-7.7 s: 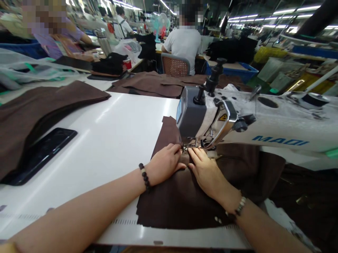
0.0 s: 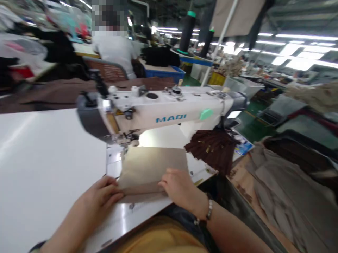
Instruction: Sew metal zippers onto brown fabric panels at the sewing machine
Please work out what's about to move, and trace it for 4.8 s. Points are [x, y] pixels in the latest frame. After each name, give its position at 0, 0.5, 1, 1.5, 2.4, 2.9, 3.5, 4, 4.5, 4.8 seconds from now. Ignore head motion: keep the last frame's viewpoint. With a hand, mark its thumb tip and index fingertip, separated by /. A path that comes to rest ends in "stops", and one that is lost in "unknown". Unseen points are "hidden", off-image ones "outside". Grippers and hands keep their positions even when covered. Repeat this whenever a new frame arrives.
beige pocket lining: [151, 172] [155, 171] [157, 184] [154, 181] [143, 180] [151, 177] [151, 177] [151, 176] [150, 170] [149, 167]
left hand: [119, 192]/[117, 199] [114, 198]/[121, 192] [121, 179]/[128, 169] [119, 164]/[124, 159] outside [124, 215]/[140, 201] [128, 217]/[138, 201] [127, 214]/[139, 200] [128, 218]/[136, 205] [132, 219]/[133, 219]
right hand: [159, 185]/[165, 189] [162, 186]/[159, 183] [136, 193]/[126, 179] [135, 170]/[126, 160] [130, 192]/[120, 179] [146, 250]/[135, 233] [194, 149]/[191, 150] [197, 145]/[195, 147] [147, 189]/[137, 194] [138, 185]/[126, 190]

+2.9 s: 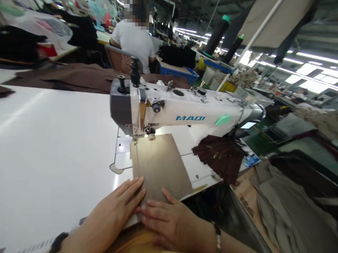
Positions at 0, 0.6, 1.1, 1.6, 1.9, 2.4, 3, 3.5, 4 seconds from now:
beige pocket lining: [160, 172] [158, 172] [160, 172] [161, 165] [160, 162] [160, 169] [162, 174] [164, 185] [164, 183]
brown metal zipper: hidden hidden hidden [139, 172] [139, 177] [140, 178] [143, 183] [143, 194] [143, 193]
left hand: [130, 205]/[146, 194] [132, 208]/[144, 194] [134, 205]/[146, 193] [135, 208]/[143, 198] [138, 211]/[138, 211] [138, 211]/[137, 211] [138, 218]/[141, 214] [138, 230]/[142, 229] [134, 168]/[138, 163]
right hand: [152, 245]/[141, 225] [203, 153]/[199, 153] [206, 149]/[203, 151] [157, 184]/[147, 187] [149, 178]/[136, 180] [141, 172]/[134, 181] [143, 165]/[137, 155] [145, 171]/[138, 158] [146, 171]/[138, 158]

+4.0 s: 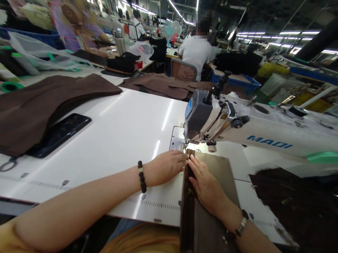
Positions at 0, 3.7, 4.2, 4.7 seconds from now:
brown fabric panel with slit: [50, 95] outside [47, 114] [105, 155]
left hand: [186, 170]/[188, 166] [14, 63]/outside unknown

